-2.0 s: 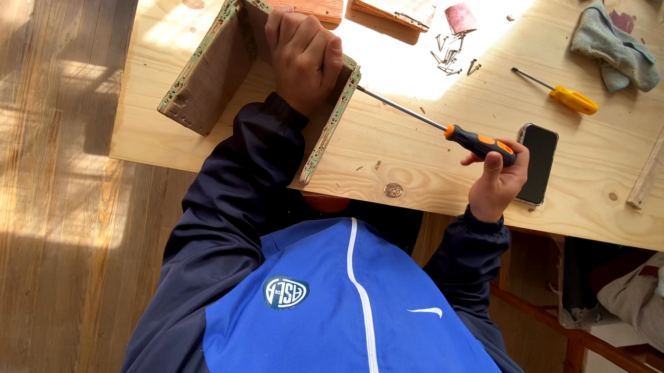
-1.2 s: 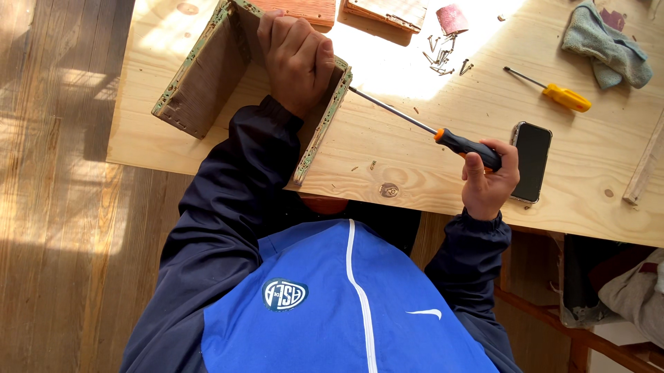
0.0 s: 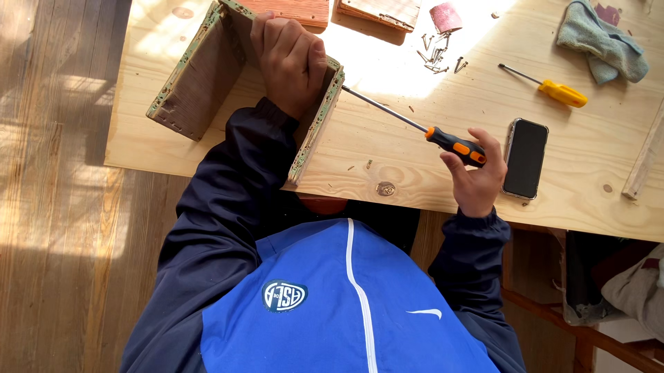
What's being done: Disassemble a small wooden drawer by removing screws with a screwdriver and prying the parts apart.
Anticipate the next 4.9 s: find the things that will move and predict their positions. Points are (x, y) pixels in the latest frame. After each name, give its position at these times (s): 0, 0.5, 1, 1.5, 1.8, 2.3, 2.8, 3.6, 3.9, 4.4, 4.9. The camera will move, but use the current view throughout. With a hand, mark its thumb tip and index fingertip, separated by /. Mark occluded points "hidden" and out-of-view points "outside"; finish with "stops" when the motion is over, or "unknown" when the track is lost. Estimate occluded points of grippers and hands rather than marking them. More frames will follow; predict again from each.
black and orange screwdriver: (428, 133) (427, 137) (423, 141) (440, 115) (421, 116) (415, 115) (389, 132) stops
reddish wooden panel: (380, 9) (380, 9) (380, 9) (380, 9) (380, 9) (380, 9) (380, 9) outside outside (435, 14) (399, 25)
left hand: (316, 43)/(316, 53) (317, 42)/(316, 52) (315, 42)/(315, 54) (315, 43)/(317, 54) (314, 43)/(316, 53) (314, 42)/(316, 52) (314, 42)/(316, 51) (311, 39)/(315, 48) (312, 42)/(316, 48) (314, 45)/(318, 51) (333, 70)/(311, 47)
right hand: (448, 151)/(466, 133) (445, 150)/(452, 148) (443, 152)/(448, 152) (462, 138)/(471, 137) (442, 140)/(459, 131) (441, 144)/(452, 130) (433, 104)/(446, 93) (369, 12)/outside (433, 4)/(431, 6) (470, 35)/(455, 28) (443, 36)/(426, 33)

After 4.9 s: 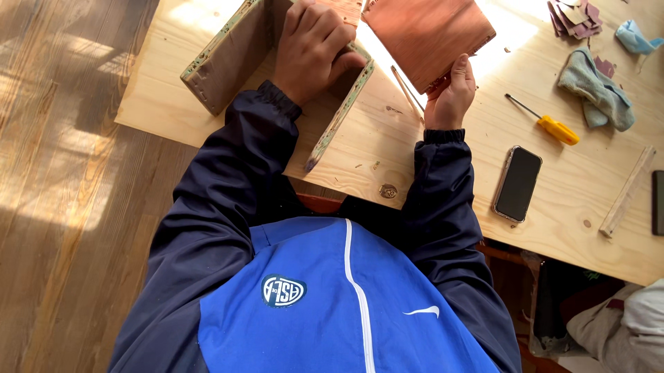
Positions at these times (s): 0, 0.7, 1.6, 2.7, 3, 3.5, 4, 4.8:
three-sided wooden drawer frame: (276, 50) (287, 48) (275, 49) (289, 41) (289, 40) (292, 41) (292, 43) (303, 54)
reddish wooden panel: (430, 35) (466, 29) (427, 62) (320, 128) (322, 121) (325, 113) (323, 113) (347, 122)
left hand: (367, 62)/(347, 39) (272, 73)/(280, 62) (227, 101)/(203, 81) (295, 143)/(248, 109) (296, 144)/(255, 111) (299, 135)/(261, 106) (296, 136)/(260, 108) (336, 160)/(329, 141)
right hand: (464, 55)/(448, 50) (490, 61)/(480, 37) (483, 62)/(457, 37) (387, 105)/(368, 115) (382, 99)/(365, 105) (377, 94)/(370, 90) (376, 92)/(367, 95) (397, 86)/(382, 71)

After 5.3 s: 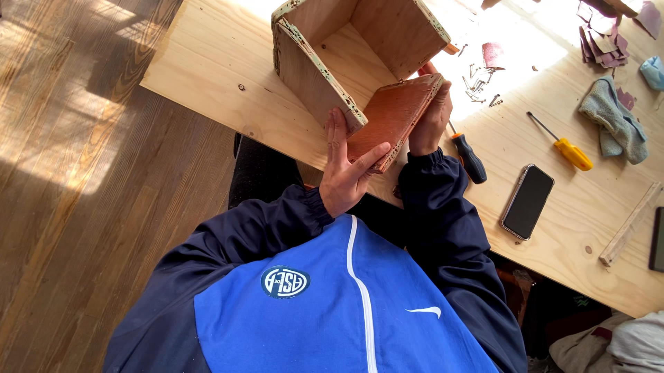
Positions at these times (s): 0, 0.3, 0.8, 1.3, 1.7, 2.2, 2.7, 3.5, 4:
three-sided wooden drawer frame: (355, 47) (354, 46) (354, 47) (351, 44) (348, 34) (333, 37) (321, 46) (323, 35) (305, 31)
reddish wooden panel: (396, 119) (396, 119) (396, 119) (386, 115) (349, 93) (316, 95) (284, 116) (398, 165) (423, 175)
left hand: (373, 157)/(385, 145) (374, 158)/(386, 147) (373, 156)/(388, 145) (366, 150)/(373, 136) (308, 102)/(310, 93) (273, 97)/(276, 81) (234, 110)/(247, 103) (331, 122)/(346, 94) (352, 104)/(349, 80)
right hand: (449, 85)/(426, 61) (451, 84)/(425, 61) (451, 82)/(423, 59) (448, 83)/(424, 78) (432, 89)/(410, 83) (408, 103)/(386, 102) (381, 120)/(362, 122) (431, 182)/(428, 177) (456, 177)/(460, 167)

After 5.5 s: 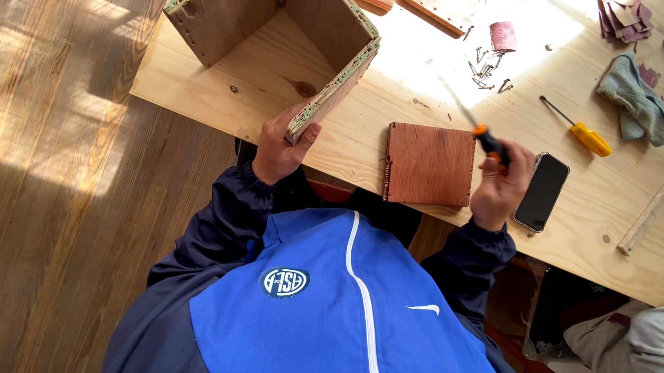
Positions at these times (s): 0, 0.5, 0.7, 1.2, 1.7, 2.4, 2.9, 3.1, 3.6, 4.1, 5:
black and orange screwdriver: (477, 127) (447, 126) (443, 124) (438, 124) (452, 128) (461, 127) (463, 129) (459, 128) (452, 132) (481, 120) (441, 68)
right hand: (499, 152)/(505, 140) (468, 150)/(475, 136) (462, 149)/(469, 135) (469, 146)/(460, 135) (503, 154)/(490, 143) (490, 165)/(532, 139) (490, 175)/(535, 148) (527, 178)/(515, 150) (509, 169)/(503, 146) (519, 165)/(540, 152) (380, 51)/(377, 44)

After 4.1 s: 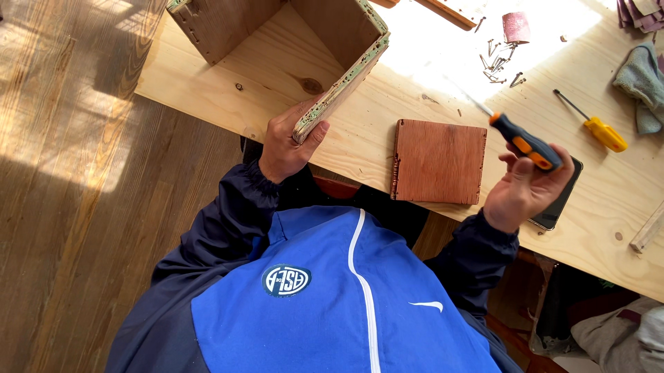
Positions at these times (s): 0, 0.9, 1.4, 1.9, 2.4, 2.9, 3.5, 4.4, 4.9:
black and orange screwdriver: (493, 117) (455, 66) (455, 66) (455, 66) (455, 69) (464, 68) (453, 115) stops
small metal screw: (391, 47) (390, 44) (386, 51) (410, 59) (379, 85) stops
right hand: (532, 164)/(555, 150) (390, 47)/(387, 40) (388, 48)/(386, 49) (420, 69)/(423, 68) (440, 97)/(468, 77) (471, 101)/(485, 84) (468, 134)/(475, 118) (466, 135)/(473, 119) (479, 143)/(480, 129)

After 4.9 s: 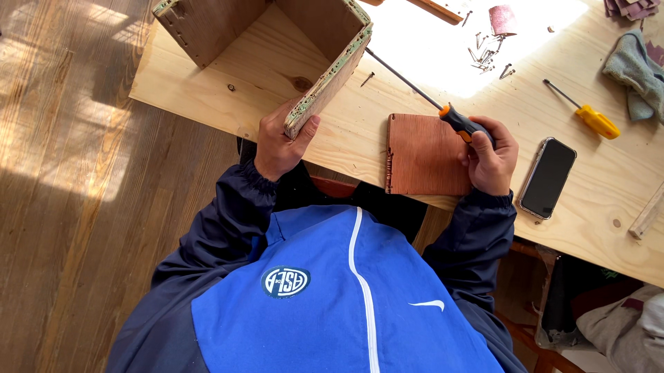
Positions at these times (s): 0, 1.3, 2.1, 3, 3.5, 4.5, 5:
black and orange screwdriver: (442, 109) (444, 120) (440, 124) (437, 125) (442, 123) (442, 120) (470, 78)
right hand: (470, 133)/(470, 120) (507, 152)/(490, 135) (483, 169)/(483, 143) (494, 175)/(481, 142) (478, 169)/(495, 139) (492, 167)/(497, 133) (491, 118)/(512, 100)

